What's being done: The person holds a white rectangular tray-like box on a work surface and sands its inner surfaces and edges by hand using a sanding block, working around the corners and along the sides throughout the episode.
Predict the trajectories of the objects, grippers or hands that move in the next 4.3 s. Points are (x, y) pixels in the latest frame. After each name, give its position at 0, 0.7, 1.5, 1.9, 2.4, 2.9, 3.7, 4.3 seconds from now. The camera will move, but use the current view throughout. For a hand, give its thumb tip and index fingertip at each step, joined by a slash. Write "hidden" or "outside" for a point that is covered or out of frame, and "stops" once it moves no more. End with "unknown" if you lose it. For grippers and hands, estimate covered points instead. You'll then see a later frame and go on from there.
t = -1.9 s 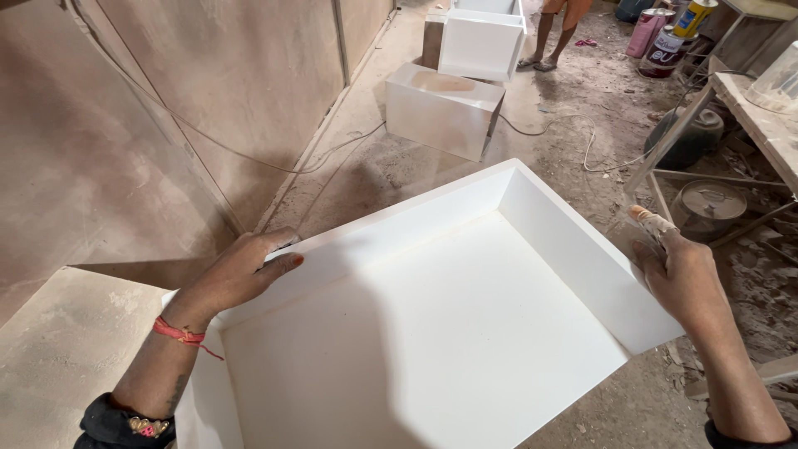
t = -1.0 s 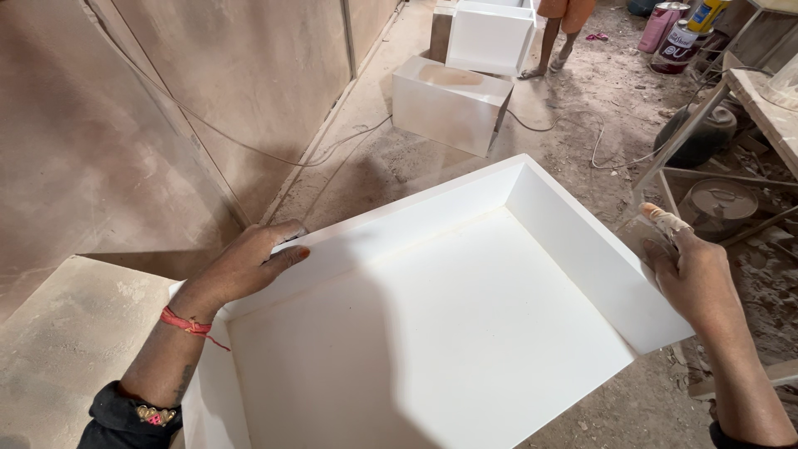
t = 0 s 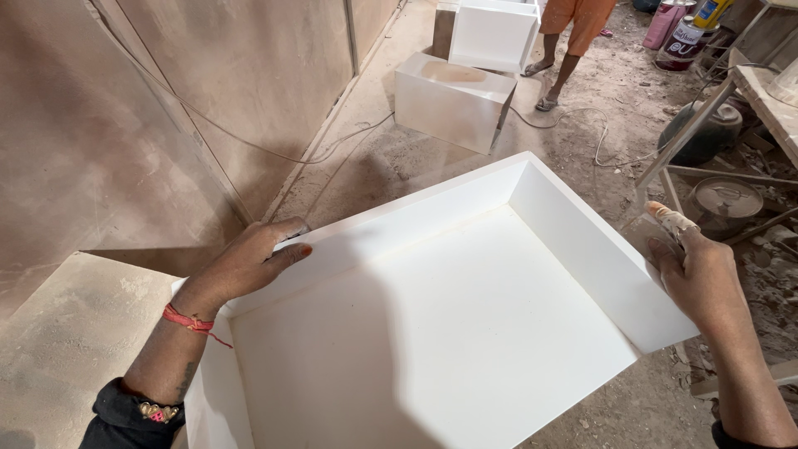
small sanding block: (650, 231) (660, 227) (513, 199) (500, 207) (506, 204) (506, 205) (521, 204) (514, 207)
right hand: (660, 249)/(673, 244) (672, 242)/(688, 231) (524, 222)/(519, 193) (521, 219)/(510, 199) (524, 222)/(515, 200) (529, 220)/(517, 201) (535, 218)/(536, 207) (532, 222)/(525, 202)

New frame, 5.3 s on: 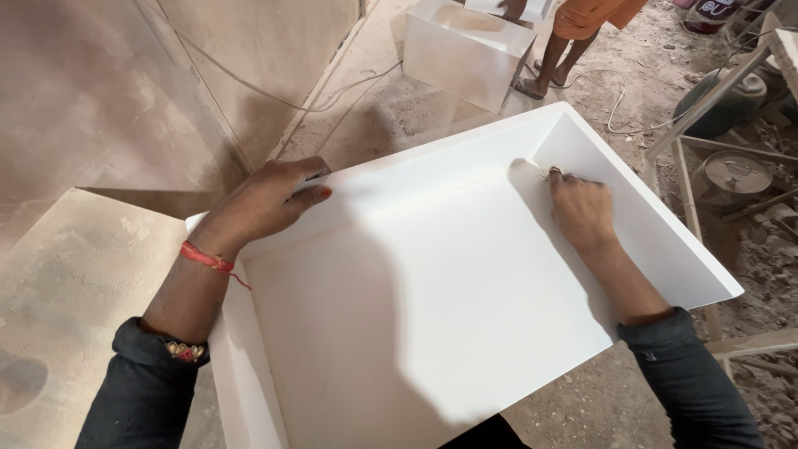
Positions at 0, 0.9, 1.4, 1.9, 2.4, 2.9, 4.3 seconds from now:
white rectangular tray box: (446, 274) (450, 275) (453, 278) (453, 275) (441, 275) (436, 276) (426, 275)
small sanding block: (547, 175) (559, 172) (538, 162) (546, 172) (602, 250) (674, 345) (676, 212)
left hand: (331, 194)/(324, 181) (339, 191)/(332, 179) (339, 195)/(335, 177) (336, 193)/(328, 183) (333, 191)/(329, 175) (329, 194)/(323, 180) (312, 191)/(305, 173)
right hand: (563, 200)/(558, 171) (569, 185)/(576, 174) (555, 182)/(552, 162) (560, 196)/(557, 168) (625, 265)/(617, 242) (689, 360)/(698, 351) (688, 217)/(697, 222)

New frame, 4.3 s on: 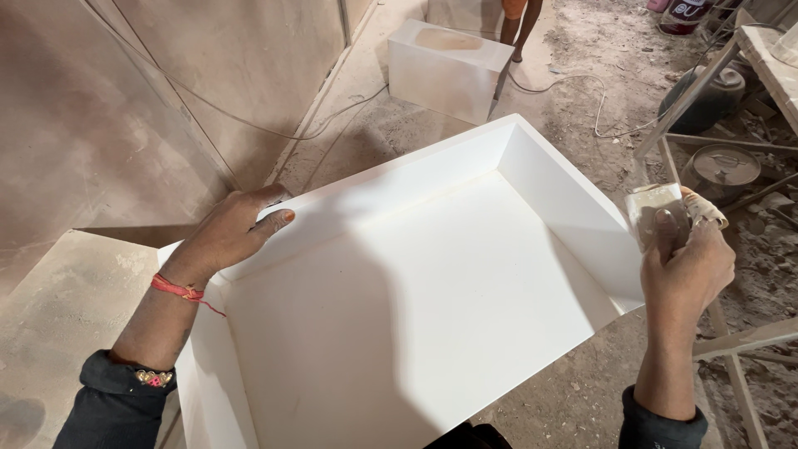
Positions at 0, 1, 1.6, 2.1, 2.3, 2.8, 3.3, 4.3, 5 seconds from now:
small sanding block: (656, 211) (665, 215) (668, 214) (670, 215) (672, 215) stops
left hand: (295, 215)/(289, 198) (300, 217)/(291, 195) (300, 218)/(292, 195) (300, 218)/(293, 197) (301, 218)/(295, 198) (304, 219)/(298, 205) (304, 218)/(300, 206) (303, 217)/(299, 204) (305, 218)/(296, 213)
right hand: (667, 215)/(678, 219) (675, 226)/(685, 244) (677, 231)/(684, 253) (680, 230)/(688, 251) (682, 234)/(687, 256) (683, 235)/(689, 260) (684, 237)/(688, 257) (682, 236)/(687, 262) (683, 238)/(688, 264)

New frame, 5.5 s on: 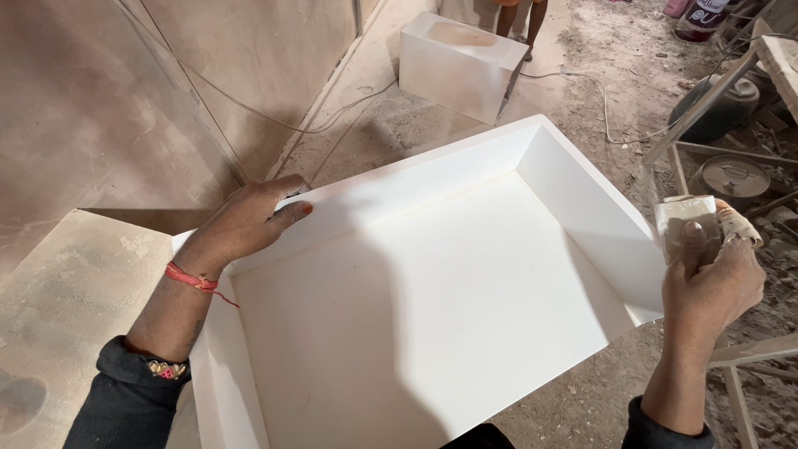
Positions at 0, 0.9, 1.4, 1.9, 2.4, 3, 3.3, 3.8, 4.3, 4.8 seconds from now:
white rectangular tray box: (429, 288) (414, 292) (420, 289) (408, 298) stops
small sanding block: (687, 221) (624, 299) (562, 227) (648, 306) (646, 309) (623, 283) (637, 300) (678, 368) (644, 288) (648, 302)
left hand: (315, 209)/(306, 205) (308, 206)/(303, 192) (307, 204)/(303, 190) (304, 215)/(299, 204) (300, 214)/(299, 200) (300, 213)/(296, 198) (299, 212)/(295, 195) (297, 216)/(291, 213) (298, 215)/(294, 205) (297, 214)/(293, 200)
right hand: (696, 243)/(698, 272) (641, 318)/(639, 288) (584, 252)/(574, 220) (653, 320)/(662, 288) (653, 317)/(659, 291) (636, 301)/(632, 273) (647, 314)/(648, 286) (672, 377)/(705, 351) (643, 304)/(661, 286) (650, 308)/(651, 286)

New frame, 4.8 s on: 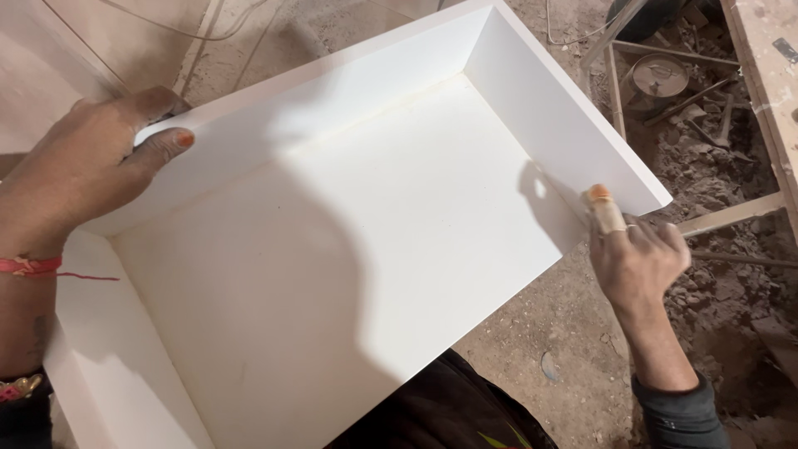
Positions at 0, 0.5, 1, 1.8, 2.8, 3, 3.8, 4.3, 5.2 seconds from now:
small sanding block: (591, 206) (585, 213) (593, 224) (591, 231) (501, 151) (536, 191) (560, 217) (573, 214) (607, 245)
left hand: (185, 139)/(178, 120) (186, 136)/(173, 119) (186, 138)/(176, 123) (190, 136)/(181, 117) (194, 136)/(185, 119) (193, 138)/(184, 123) (195, 135)/(188, 116) (197, 135)/(192, 120) (204, 139)/(192, 125)
right hand: (592, 211)/(595, 190) (587, 216)/(601, 216) (600, 233)/(614, 249) (597, 233)/(606, 239) (521, 166)/(507, 149) (561, 197)/(542, 182) (582, 227)/(577, 214) (593, 225)/(591, 216) (625, 248)/(631, 250)

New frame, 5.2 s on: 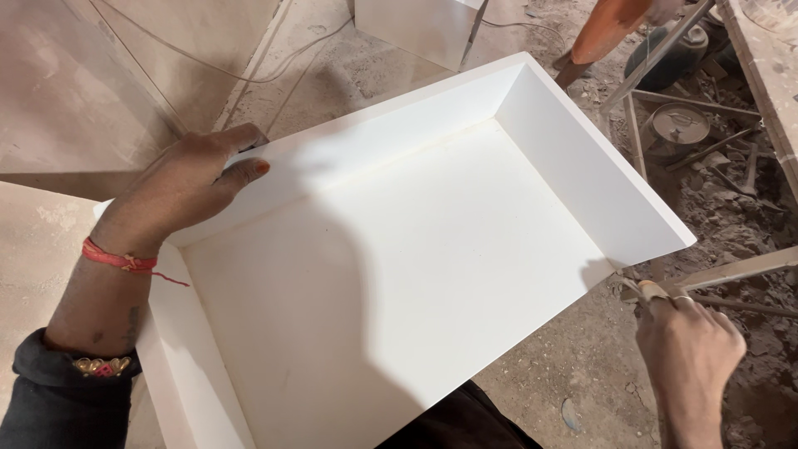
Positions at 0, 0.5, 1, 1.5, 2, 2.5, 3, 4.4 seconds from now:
white rectangular tray box: (387, 252) (393, 252) (401, 250) (405, 246) (404, 245) (402, 245) (398, 250) (405, 242)
small sanding block: (635, 288) (586, 240) (528, 155) (502, 119) (523, 123) (506, 114) (454, 132) (231, 252)
left hand: (267, 169)/(256, 157) (271, 170)/(268, 150) (283, 173)/(266, 166) (283, 171)/(276, 154) (284, 169)/(269, 161) (281, 171)/(263, 165) (251, 111)/(240, 128) (271, 130)/(261, 147)
right hand: (653, 292)/(660, 295) (598, 247)/(599, 230) (544, 174)/(538, 152) (516, 140)/(515, 131) (526, 134)/(543, 124) (519, 131)/(520, 116) (456, 151)/(460, 149) (216, 245)/(229, 241)

